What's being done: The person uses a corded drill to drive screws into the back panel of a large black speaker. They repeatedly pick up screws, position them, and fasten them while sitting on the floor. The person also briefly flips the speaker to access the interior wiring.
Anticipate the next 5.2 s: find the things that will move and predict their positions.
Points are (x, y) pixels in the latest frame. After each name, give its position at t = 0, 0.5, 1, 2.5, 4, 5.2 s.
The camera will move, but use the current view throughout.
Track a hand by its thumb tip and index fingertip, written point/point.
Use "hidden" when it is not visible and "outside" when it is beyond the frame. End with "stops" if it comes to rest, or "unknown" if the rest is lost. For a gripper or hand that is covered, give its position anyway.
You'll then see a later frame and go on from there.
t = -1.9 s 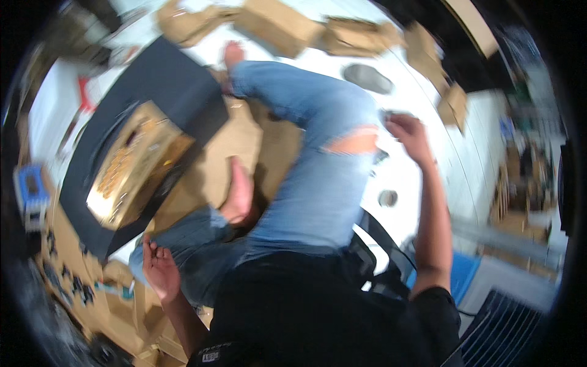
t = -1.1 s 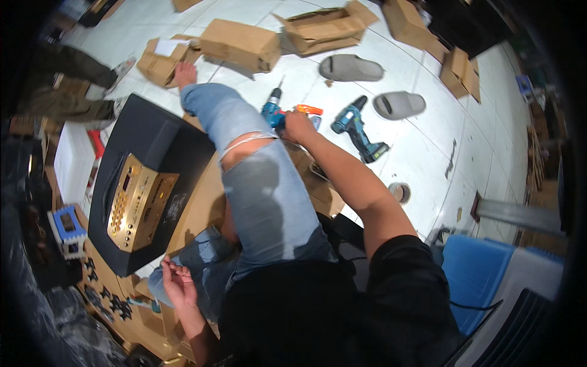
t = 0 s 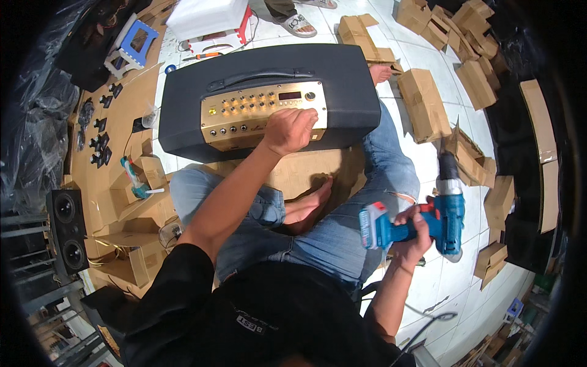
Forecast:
black speaker with gold control panel: (269, 103) (264, 96) (265, 90) stops
blue power drill with red trigger and silver collar: (435, 220) (389, 205) (391, 206) (315, 209) (261, 209) (252, 189)
left hand: (316, 120)/(315, 119) (315, 86)/(313, 84) (311, 40)/(306, 40) (240, 144)/(254, 146) (254, 129)/(264, 134) (250, 119)/(260, 122)
right hand: (419, 217)/(425, 199) (375, 216)/(374, 189) (378, 219)/(377, 193) (305, 229)/(305, 219) (265, 214)/(275, 179) (262, 196)/(268, 162)

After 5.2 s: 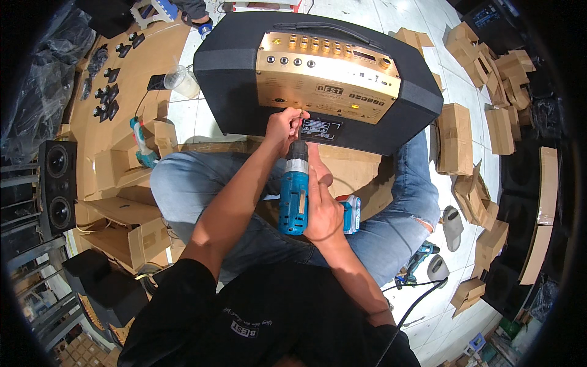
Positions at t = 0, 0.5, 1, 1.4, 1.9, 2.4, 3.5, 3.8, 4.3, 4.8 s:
left hand: (297, 110)/(306, 116) (297, 109)/(306, 115) (297, 109)/(305, 115) (301, 111)/(310, 118) (301, 108)/(311, 115) (299, 108)/(310, 114) (287, 120)/(297, 131) (288, 134)/(297, 141) (289, 138)/(299, 145) (294, 140)/(299, 146)
right hand: (300, 201)/(316, 167) (300, 199)/(317, 165) (301, 200)/(317, 166) (299, 197)/(318, 163) (297, 196)/(319, 163) (298, 195)/(316, 159) (296, 193)/(314, 161) (295, 195)/(314, 160) (298, 189)/(316, 156) (304, 189)/(319, 157)

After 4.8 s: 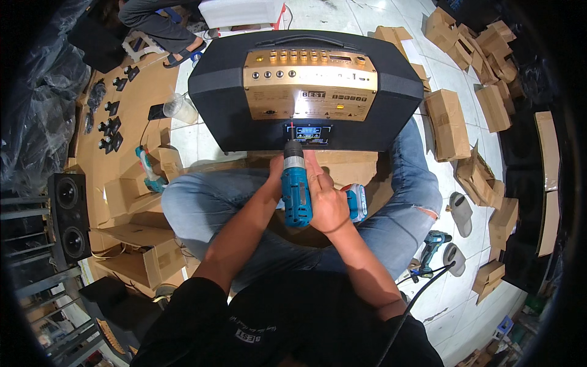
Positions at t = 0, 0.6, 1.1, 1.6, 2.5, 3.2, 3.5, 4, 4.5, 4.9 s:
blue power drill with red trigger and silver collar: (298, 191) (300, 223) (369, 250) (380, 251) (373, 256) (373, 251) (378, 253) (380, 252) (378, 211) (374, 202)
bunch of small black screws: hidden hidden (323, 157) (324, 158) (327, 159) (336, 159) (335, 159) (340, 163) (350, 140) (350, 133)
left hand: (292, 150)/(297, 155) (282, 164)/(292, 158) (321, 149)/(322, 137) (323, 151)/(323, 139) (319, 148)/(329, 144) (330, 150)/(338, 146) (329, 149)/(338, 144) (339, 151)/(346, 146) (356, 130)/(361, 131) (354, 124)/(360, 124)
right hand: (304, 193)/(313, 160) (316, 220)/(313, 186) (370, 247)/(377, 214) (380, 247)/(389, 215) (374, 253)/(380, 220) (375, 248)/(382, 215) (377, 249)/(386, 215) (384, 247)/(389, 215) (390, 209)/(389, 181) (386, 200)/(385, 171)

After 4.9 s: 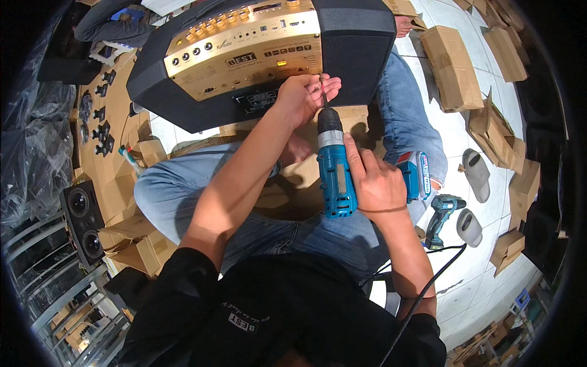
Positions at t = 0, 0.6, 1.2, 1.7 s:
right hand: (359, 170)/(351, 133) (357, 166)/(351, 131) (351, 167)/(352, 127) (347, 164)/(352, 125)

